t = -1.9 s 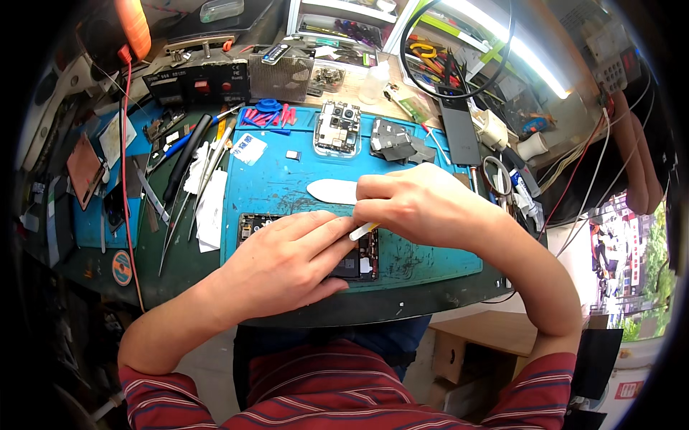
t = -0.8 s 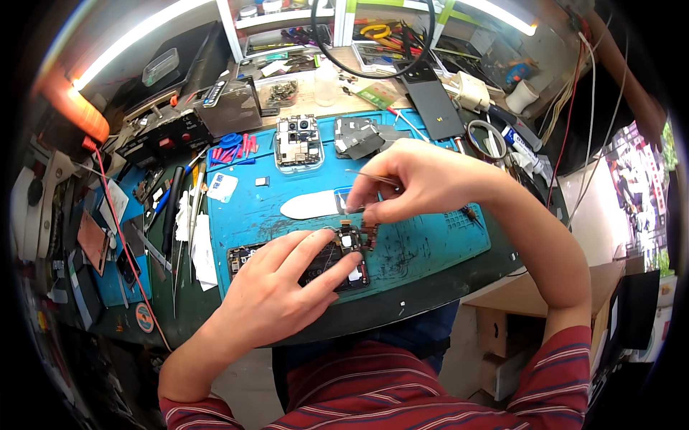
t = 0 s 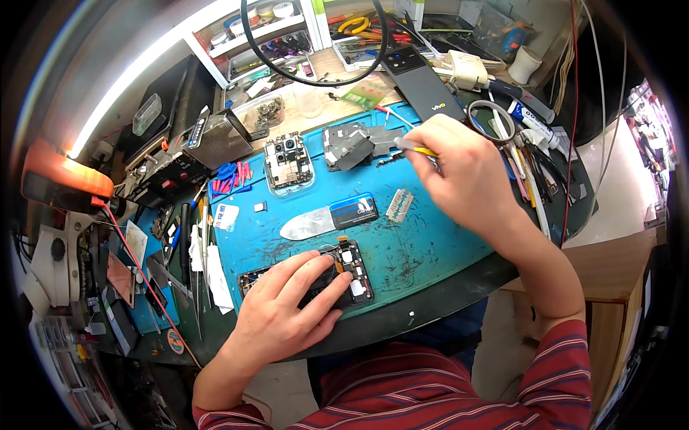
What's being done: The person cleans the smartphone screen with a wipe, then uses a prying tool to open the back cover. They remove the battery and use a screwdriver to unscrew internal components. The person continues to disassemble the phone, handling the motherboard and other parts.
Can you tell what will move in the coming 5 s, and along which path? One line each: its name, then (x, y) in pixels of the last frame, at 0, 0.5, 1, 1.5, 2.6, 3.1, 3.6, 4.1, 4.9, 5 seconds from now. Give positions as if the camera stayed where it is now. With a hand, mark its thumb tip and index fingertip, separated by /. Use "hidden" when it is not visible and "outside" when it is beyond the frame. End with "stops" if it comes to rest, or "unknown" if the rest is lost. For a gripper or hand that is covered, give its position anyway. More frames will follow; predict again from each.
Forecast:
black phone chassis with battery: (307, 282) (306, 286) (307, 284) (307, 284) (283, 266) (302, 249) (301, 256) (291, 246) stops
copper-backed phone screen panel: hidden hidden hidden hidden hidden (298, 254) (297, 261) (271, 261) (253, 265) (251, 263)
metal tweezers with yellow grip: (422, 150) (423, 161) (450, 175) (414, 182) (440, 229) stops
small charging-port circuit board: (390, 159) (382, 177) stops
left hand: (329, 312)/(348, 277) (331, 318)/(341, 272) (295, 302)/(294, 290) (299, 305)/(273, 241) (238, 323)/(172, 217) (276, 258)/(230, 185) (268, 265)/(242, 194) (274, 280)/(229, 196) (294, 301)/(227, 218) (292, 300)/(228, 220)
right hand: (416, 162)/(415, 152) (421, 161)/(418, 151) (419, 162)/(446, 162) (421, 191)/(409, 177) (321, 302)/(280, 232) (324, 281)/(300, 210) (323, 293)/(299, 210) (318, 299)/(297, 205) (319, 305)/(284, 196) (318, 304)/(286, 195)

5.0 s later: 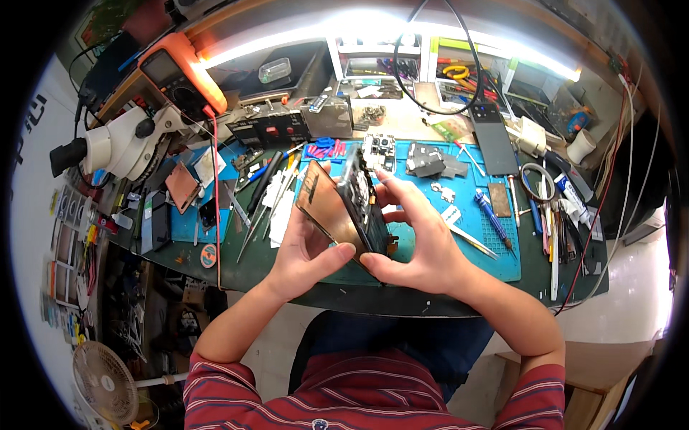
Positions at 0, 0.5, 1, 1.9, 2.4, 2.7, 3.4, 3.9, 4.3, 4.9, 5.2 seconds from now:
black phone chassis with battery: (365, 209) (370, 206) (372, 206) (355, 209) (361, 200) (365, 194) (401, 191) (428, 197) (422, 176) (355, 259) (384, 269)
copper-backed phone screen panel: (327, 209) (325, 205) (322, 204) (302, 207) (313, 201) (320, 197) (336, 188) (335, 199) (251, 198) (275, 211) (335, 229)
left hand: (347, 248)/(321, 172) (329, 228)/(323, 178) (356, 257)/(344, 195) (327, 247)/(336, 198) (313, 240)/(331, 178) (316, 235)/(339, 172) (373, 256)/(354, 171) (356, 251)/(341, 185) (208, 211)/(256, 168) (223, 214)/(293, 193) (268, 226)/(352, 220)
right hand: (365, 259)/(379, 169) (359, 248)/(379, 170) (358, 244)/(376, 172) (376, 214)/(370, 168) (387, 235)/(366, 166) (380, 237)/(363, 161) (371, 240)/(378, 161) (373, 238)/(387, 164) (393, 225)/(402, 162) (380, 281)/(371, 227) (373, 243)/(370, 230)

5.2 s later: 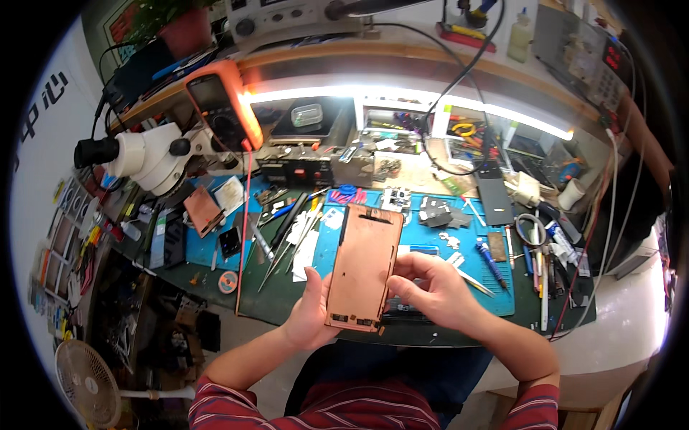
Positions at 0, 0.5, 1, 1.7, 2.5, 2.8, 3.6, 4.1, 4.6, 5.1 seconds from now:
black phone chassis with battery: (418, 302) (418, 302) (418, 302) (382, 284) (393, 281) (402, 280) (398, 286) (398, 280) (402, 272) (401, 269)
copper-backed phone screen panel: (364, 268) (522, 279) (552, 267) stops
metal tweezers with yellow grip: (472, 281) (472, 281) (472, 281) (472, 281) (472, 281) (472, 281) (472, 281) (487, 264) (499, 315) (472, 316)
left hand: (304, 261)/(371, 261) (297, 282)/(309, 265) (347, 314)/(349, 262) (368, 319)/(374, 245) (385, 275)/(383, 266) (379, 275)/(381, 260) (366, 313)/(371, 288) (387, 323)/(403, 276) (410, 302)/(421, 282) (411, 305)/(421, 281)
right hand: (392, 282)/(387, 271) (539, 272)/(535, 262) (565, 265)/(565, 251) (419, 290)/(416, 274) (435, 276)/(424, 267) (434, 296)/(431, 264) (471, 282)/(471, 267) (497, 284)/(494, 262) (482, 310)/(475, 299) (450, 311)/(450, 295)

